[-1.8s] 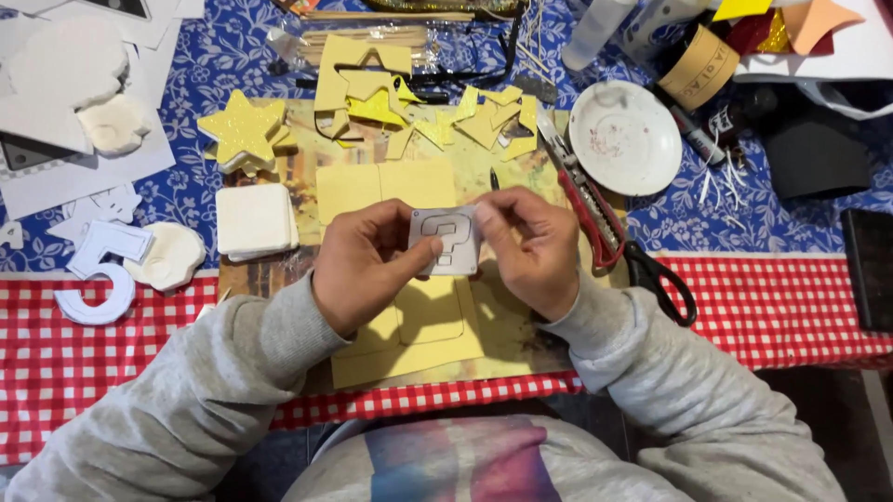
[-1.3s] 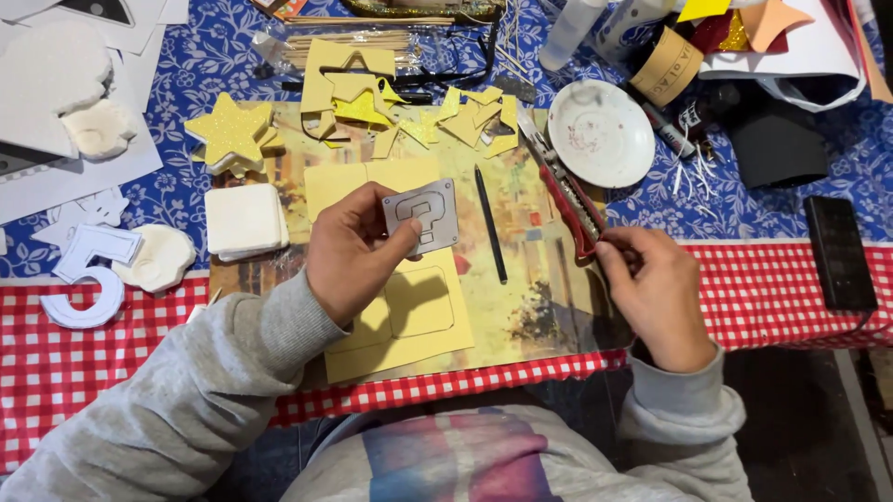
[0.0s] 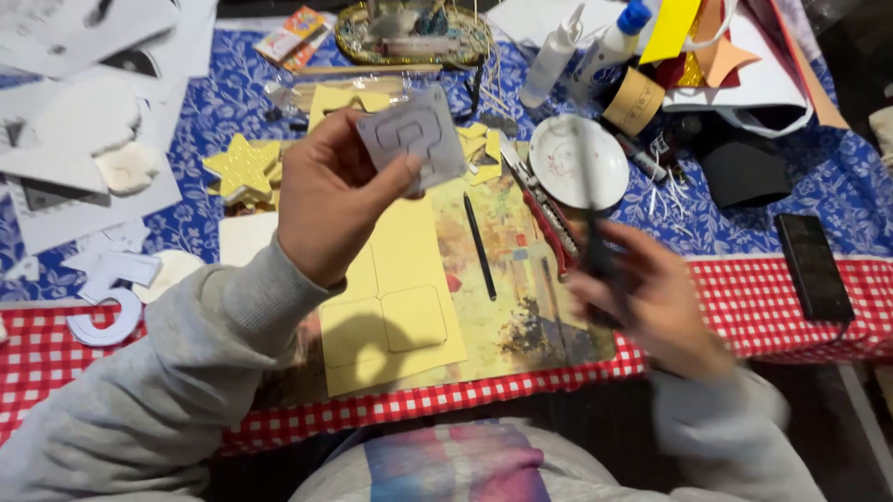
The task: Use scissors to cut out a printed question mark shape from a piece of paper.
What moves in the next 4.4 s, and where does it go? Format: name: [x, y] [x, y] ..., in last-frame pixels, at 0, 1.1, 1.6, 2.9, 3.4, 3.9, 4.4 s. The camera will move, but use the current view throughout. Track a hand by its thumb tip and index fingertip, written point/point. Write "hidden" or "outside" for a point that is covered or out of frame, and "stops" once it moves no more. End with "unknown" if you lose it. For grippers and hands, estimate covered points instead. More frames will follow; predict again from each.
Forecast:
paper with printed question mark: [412, 141] [412, 155] stops
black-handled scissors: [594, 240] [445, 206] [443, 211] stops
right hand: [583, 285]/[585, 231] [469, 287]/[429, 232] [466, 291]/[427, 236] [456, 290]/[430, 234] [457, 291]/[432, 236] [455, 289]/[434, 240] [450, 288]/[435, 243]

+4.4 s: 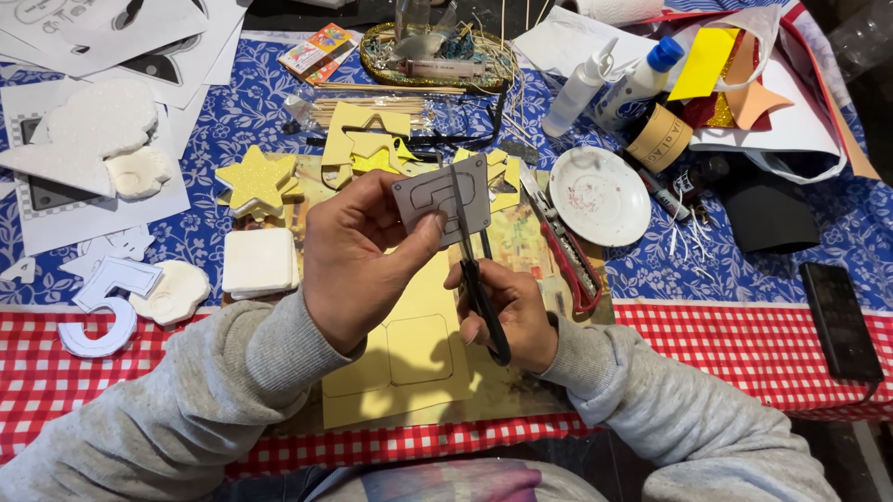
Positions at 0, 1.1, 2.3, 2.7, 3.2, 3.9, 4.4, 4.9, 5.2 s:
paper with printed question mark: [442, 202] [440, 199] [451, 215] [453, 217] [454, 221] [453, 224] [470, 238] [480, 243] [479, 244]
black-handled scissors: [470, 266] [470, 266] [475, 266] [475, 268] [477, 269] [475, 270] [485, 275] stops
left hand: [436, 222]/[431, 202] [438, 219]/[429, 205] [448, 235]/[444, 215] [449, 235]/[443, 218] [453, 240]/[447, 223] [442, 213]/[436, 202] [454, 235]/[450, 229] [460, 243]/[455, 243] [458, 244]/[455, 241]
right hand: [467, 336]/[452, 284] [460, 326]/[451, 290] [476, 334]/[453, 285] [475, 333]/[454, 286] [477, 336]/[451, 288] [481, 328]/[451, 286] [492, 335]/[454, 289] [506, 332]/[450, 280] [500, 335]/[451, 283]

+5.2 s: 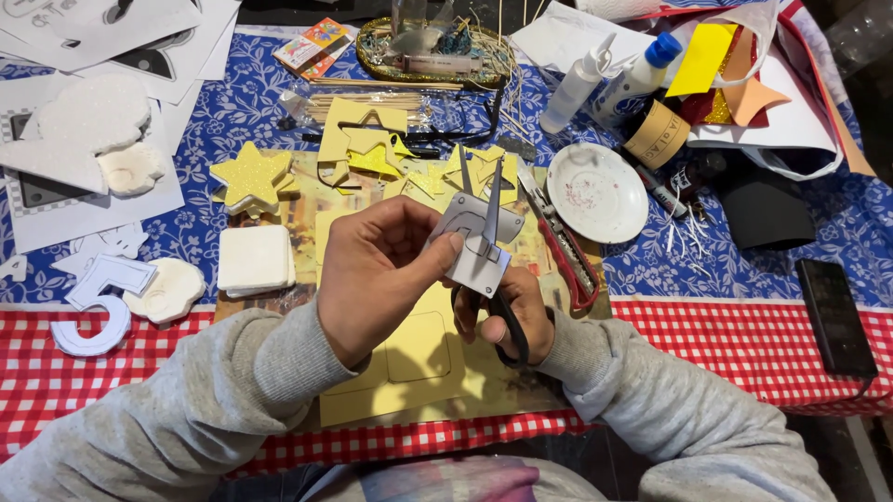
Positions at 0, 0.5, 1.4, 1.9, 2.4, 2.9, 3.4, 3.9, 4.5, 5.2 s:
paper with printed question mark: [476, 241] [480, 243] [479, 242] [480, 244] [472, 242] [460, 242] [452, 242] [441, 243] [428, 239] [424, 238]
black-handled scissors: [486, 273] [488, 273] [487, 273] [490, 273] [487, 273] [484, 272] [483, 272] [478, 270] [468, 269] [467, 268]
left hand: [455, 241]/[452, 238] [460, 246]/[455, 244] [457, 244]/[456, 241] [460, 246]/[459, 243] [452, 240]/[455, 236] [446, 238]/[449, 233] [440, 235]/[445, 229] [435, 237]/[436, 227] [424, 229]/[427, 222] [426, 231]/[429, 223]
right hand: [497, 332]/[448, 281] [494, 334]/[446, 278] [488, 329]/[450, 283] [491, 327]/[453, 284] [491, 328]/[460, 297] [490, 329]/[458, 289] [489, 328]/[455, 287] [484, 334]/[456, 292] [474, 335]/[451, 289] [471, 334]/[451, 290]

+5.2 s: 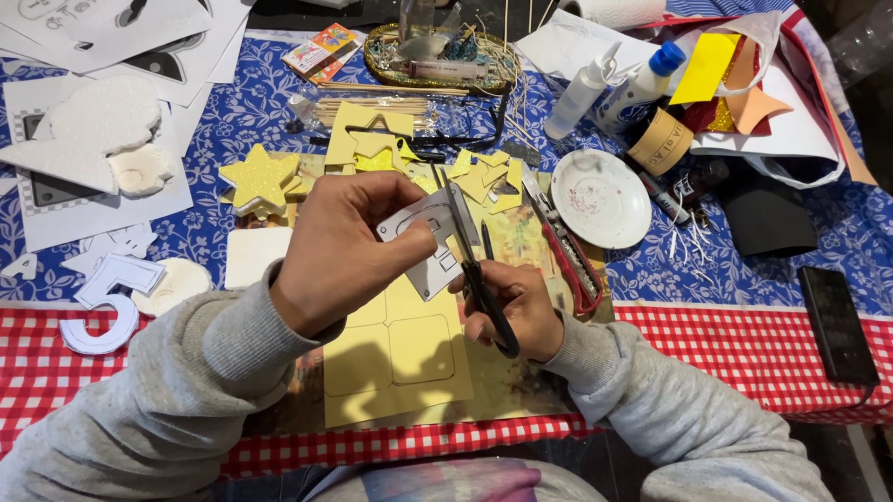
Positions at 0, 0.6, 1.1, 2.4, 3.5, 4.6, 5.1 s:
paper with printed question mark: [430, 237] [428, 212] [435, 226] [427, 204] [426, 208] [409, 200] [407, 197]
left hand: [431, 229]/[435, 223] [447, 218]/[443, 204] [451, 225]/[448, 218] [440, 215]/[440, 209] [443, 219]/[441, 210] [434, 208]/[433, 210] [432, 203]/[430, 207]

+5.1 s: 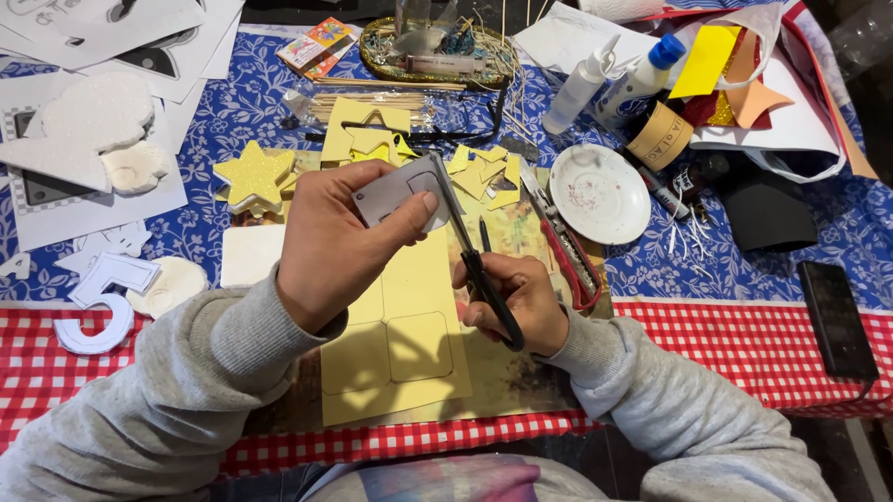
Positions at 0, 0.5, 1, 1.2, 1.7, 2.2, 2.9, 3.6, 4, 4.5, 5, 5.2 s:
paper with printed question mark: [402, 195] [402, 196] [403, 190] [404, 191] [402, 193] [399, 188] [399, 177] [404, 169] [407, 170] [409, 165] [415, 164] [419, 164]
left hand: [428, 201]/[425, 205] [428, 202]/[425, 206] [425, 196]/[424, 197] [428, 199]/[425, 202] [424, 198]/[421, 203] [426, 189]/[425, 186] [425, 197]/[428, 190] [427, 195]/[431, 185] [425, 198]/[426, 187] [420, 189]/[420, 182] [422, 194]/[421, 188] [431, 203]/[427, 185]

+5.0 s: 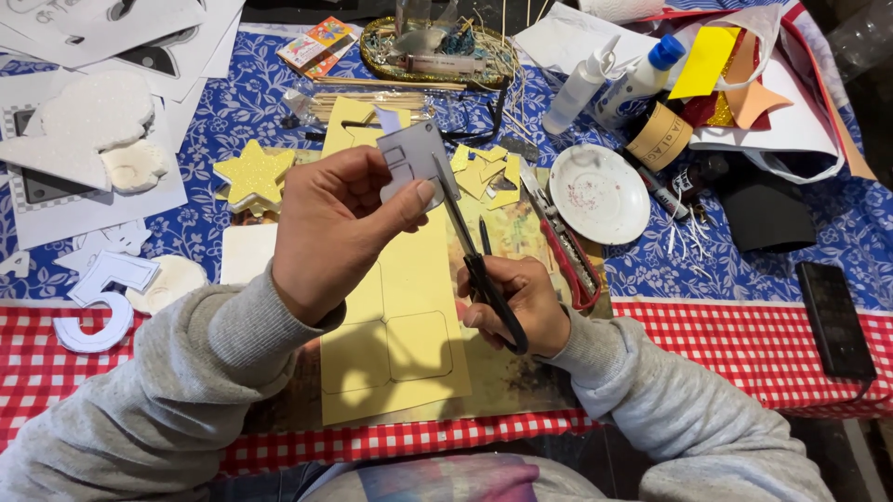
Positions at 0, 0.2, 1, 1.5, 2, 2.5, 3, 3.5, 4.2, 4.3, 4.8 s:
paper with printed question mark: [416, 165] [420, 164] [423, 163] [423, 162] [426, 163] [427, 157] [426, 181] [424, 192] stops
left hand: [423, 194]/[422, 188] [432, 203]/[428, 185] [428, 197]/[423, 194] [426, 199]/[413, 187] [423, 191]/[420, 181] [418, 192]/[419, 185] [408, 210]/[412, 210] [405, 226]/[407, 231] [403, 222]/[405, 230] stops
right hand: [467, 317]/[463, 294] [470, 312]/[465, 294] [469, 312]/[465, 293] [469, 312]/[464, 294] [465, 311]/[464, 295] [465, 312]/[464, 297] [492, 317]/[468, 297] [495, 323]/[469, 304] [487, 325]/[464, 296] [486, 326]/[463, 294] [477, 326]/[467, 300]

